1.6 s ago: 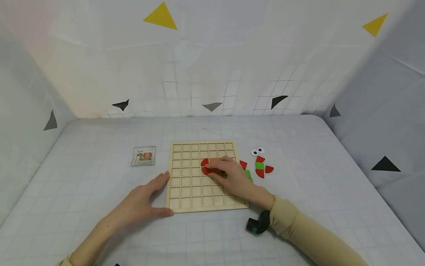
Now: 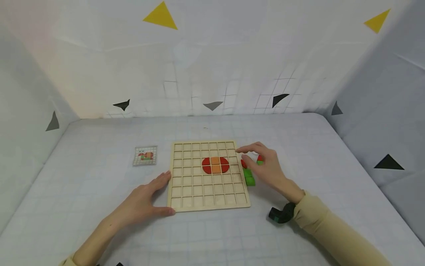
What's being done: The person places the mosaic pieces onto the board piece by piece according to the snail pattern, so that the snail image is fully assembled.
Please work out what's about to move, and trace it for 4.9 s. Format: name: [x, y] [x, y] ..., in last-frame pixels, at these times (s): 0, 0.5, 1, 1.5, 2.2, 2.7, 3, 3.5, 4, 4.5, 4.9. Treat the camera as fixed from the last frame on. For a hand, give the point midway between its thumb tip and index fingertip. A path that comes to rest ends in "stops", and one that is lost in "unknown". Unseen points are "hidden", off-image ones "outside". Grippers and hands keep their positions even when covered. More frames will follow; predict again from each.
red quarter-circle tile: [261, 158] [261, 158] [261, 158] [254, 156] [254, 157] [252, 158] [240, 167] [228, 177] stops
right hand: [244, 154] [272, 155] [272, 158] [258, 157] [258, 157] [256, 159] [245, 168] [232, 177] stops

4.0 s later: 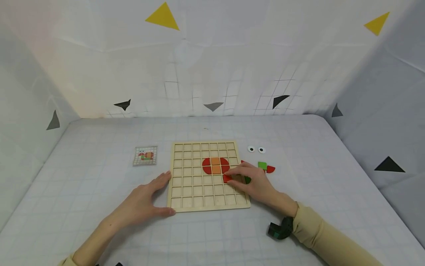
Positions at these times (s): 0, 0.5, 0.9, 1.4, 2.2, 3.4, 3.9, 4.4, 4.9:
green square tile: [262, 166] [262, 166] [262, 166] [262, 166] [262, 165] [263, 163] [248, 166] [225, 173] [219, 178]
right hand: [232, 180] [232, 180] [232, 180] [236, 177] [270, 165] [270, 164] [255, 167] [232, 175] [226, 179]

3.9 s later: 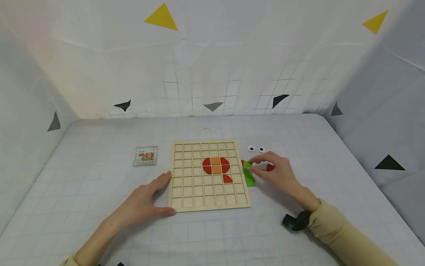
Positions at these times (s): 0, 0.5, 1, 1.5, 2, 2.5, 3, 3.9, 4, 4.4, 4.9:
green square tile: [248, 166] [225, 173] [219, 178] stops
right hand: [255, 166] [232, 175] [226, 179] [225, 180] [225, 180] [227, 178] [254, 160] [259, 173] stops

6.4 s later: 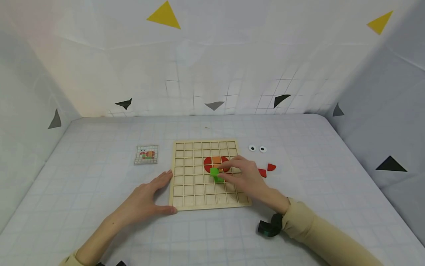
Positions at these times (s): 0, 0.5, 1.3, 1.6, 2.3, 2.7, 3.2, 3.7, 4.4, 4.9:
green square tile: [214, 171] [210, 178] stops
red quarter-circle tile: [246, 163] [246, 163] [246, 163] [246, 163] [246, 163] [246, 163] [246, 163] [246, 163] [228, 167] [206, 176]
right hand: [223, 174] [217, 178] [216, 179] [216, 180] [250, 162] [255, 162] [254, 165] [253, 165] [235, 168] [213, 177]

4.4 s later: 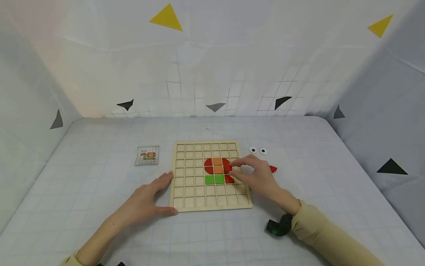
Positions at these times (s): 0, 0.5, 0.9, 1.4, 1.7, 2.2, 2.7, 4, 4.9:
red quarter-circle tile: [228, 168] [207, 177] [200, 180] stops
green square tile: [253, 185] [253, 185] [253, 185] [253, 185] [253, 185] [253, 185] [253, 185] [252, 182] [248, 172]
right hand: [235, 170] [213, 178] [205, 181] [205, 181] [206, 180] [206, 180] [240, 170] [259, 184] [256, 174]

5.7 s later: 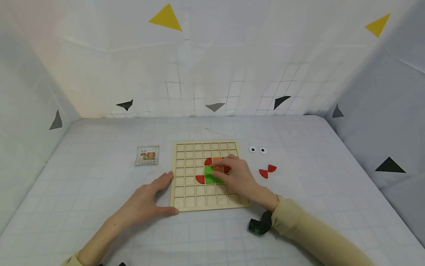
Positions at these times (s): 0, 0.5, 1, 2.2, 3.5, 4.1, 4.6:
green square tile: [209, 170] [200, 170] stops
right hand: [215, 171] [206, 170] [206, 170] [232, 166] [273, 165] stops

